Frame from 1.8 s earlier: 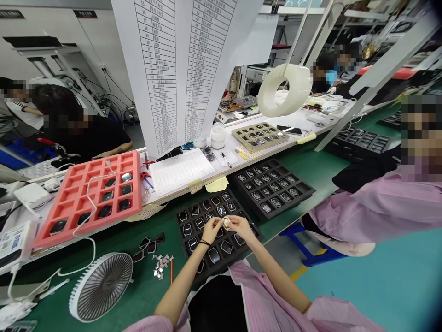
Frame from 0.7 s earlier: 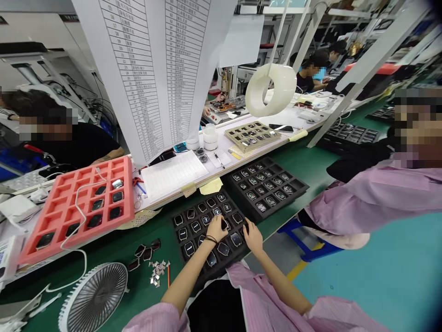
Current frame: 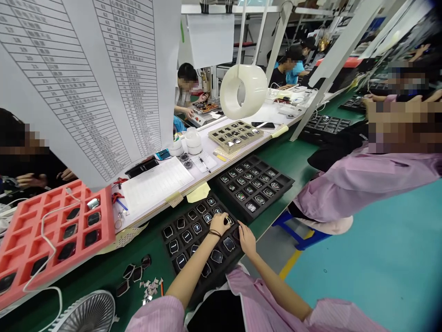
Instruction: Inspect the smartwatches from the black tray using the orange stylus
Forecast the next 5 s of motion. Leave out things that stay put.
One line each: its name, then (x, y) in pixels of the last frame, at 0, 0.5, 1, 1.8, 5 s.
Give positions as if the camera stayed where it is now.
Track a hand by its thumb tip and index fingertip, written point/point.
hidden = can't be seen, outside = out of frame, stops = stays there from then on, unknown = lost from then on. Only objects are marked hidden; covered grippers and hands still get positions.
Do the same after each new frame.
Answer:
small stack of smartwatches: (227, 221) (232, 222) (237, 235) (233, 239) (218, 270)
left hand: (230, 224)/(228, 219) (237, 223)/(234, 216) (248, 234)/(243, 229) (241, 248)/(238, 229) (219, 273)/(218, 261)
right hand: (240, 229)/(237, 222) (251, 227)/(246, 223) (258, 234)/(253, 230) (234, 230)/(231, 233) unknown

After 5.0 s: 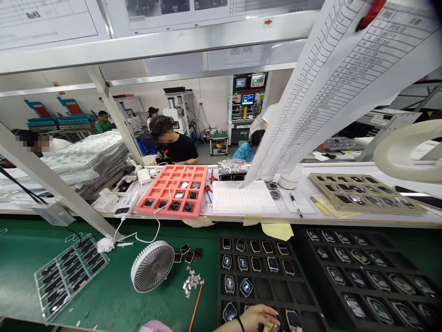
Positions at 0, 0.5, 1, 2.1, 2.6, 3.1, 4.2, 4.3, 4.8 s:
small stack of smartwatches: (272, 326) (272, 327) outside (286, 287) (298, 293) (289, 279) (281, 297) hidden hidden
left hand: (273, 330)/(275, 315) (275, 329)/(275, 315) (274, 323)/(276, 312) (272, 284)/(276, 279) (299, 303)/(306, 289) (290, 287)/(293, 275) (286, 318)/(296, 309) (274, 299)/(283, 291) (273, 287)/(272, 283)

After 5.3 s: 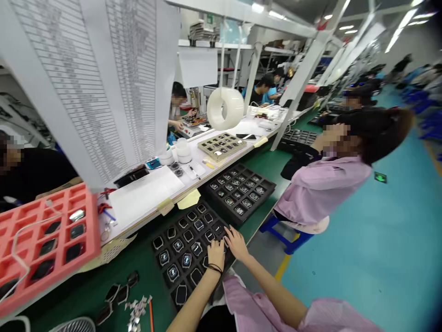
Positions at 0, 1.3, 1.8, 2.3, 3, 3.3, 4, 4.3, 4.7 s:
small stack of smartwatches: hidden (211, 257) (210, 260) (202, 269) (190, 285) (186, 294) (184, 296) (178, 295) (184, 302)
left hand: (221, 252)/(224, 243) (207, 262)/(209, 251) (209, 262)/(210, 254) unknown
right hand: (227, 235)/(224, 227) (228, 233)/(224, 225) (228, 233)/(224, 225) (228, 234)/(225, 226) (229, 237)/(226, 229) (229, 237)/(226, 230) (230, 238)/(226, 231) (226, 237)/(223, 229) (218, 250)/(214, 244)

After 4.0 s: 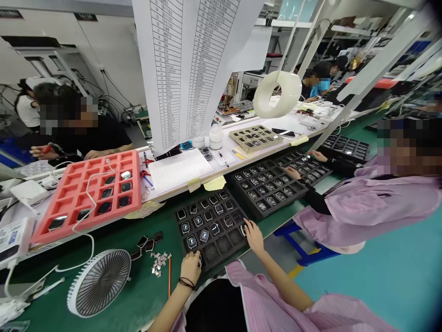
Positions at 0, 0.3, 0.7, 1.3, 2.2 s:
small stack of smartwatches: (198, 261) (194, 258) (198, 265) (199, 262) (212, 248)
left hand: (194, 267)/(199, 254) (192, 262)/(196, 252) (193, 268)/(205, 264) (192, 266)/(202, 264) (218, 256)/(217, 236)
right hand: (247, 226)/(244, 220) (244, 224)/(242, 216) (235, 233)/(231, 228) (227, 240)/(222, 236) (210, 248)/(208, 244)

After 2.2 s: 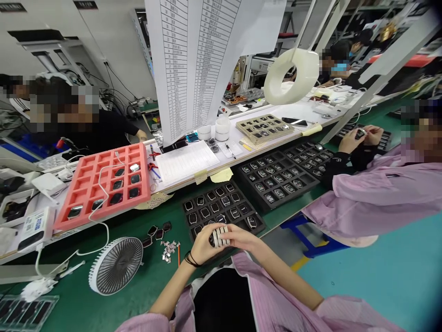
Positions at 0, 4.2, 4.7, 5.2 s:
small stack of smartwatches: (220, 237) (237, 249) (230, 243) (228, 229)
left hand: (226, 245)/(224, 227) (210, 246)/(214, 247) (225, 257)/(225, 237) (233, 236)/(230, 224)
right hand: (218, 237)/(215, 233) (229, 251)/(233, 252) (228, 243)/(226, 240) (237, 221)/(231, 224)

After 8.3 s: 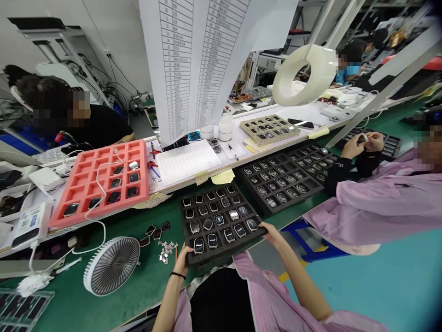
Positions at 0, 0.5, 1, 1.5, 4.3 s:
black foam tray of smartwatches: (221, 221) (210, 207) (199, 187) hidden hidden
black and white pen: (233, 151) (233, 151) (233, 151) (233, 151) (250, 144)
left hand: (193, 248)/(194, 239) (181, 227)/(182, 221) (171, 197)/(172, 197) (178, 211)/(178, 211) unknown

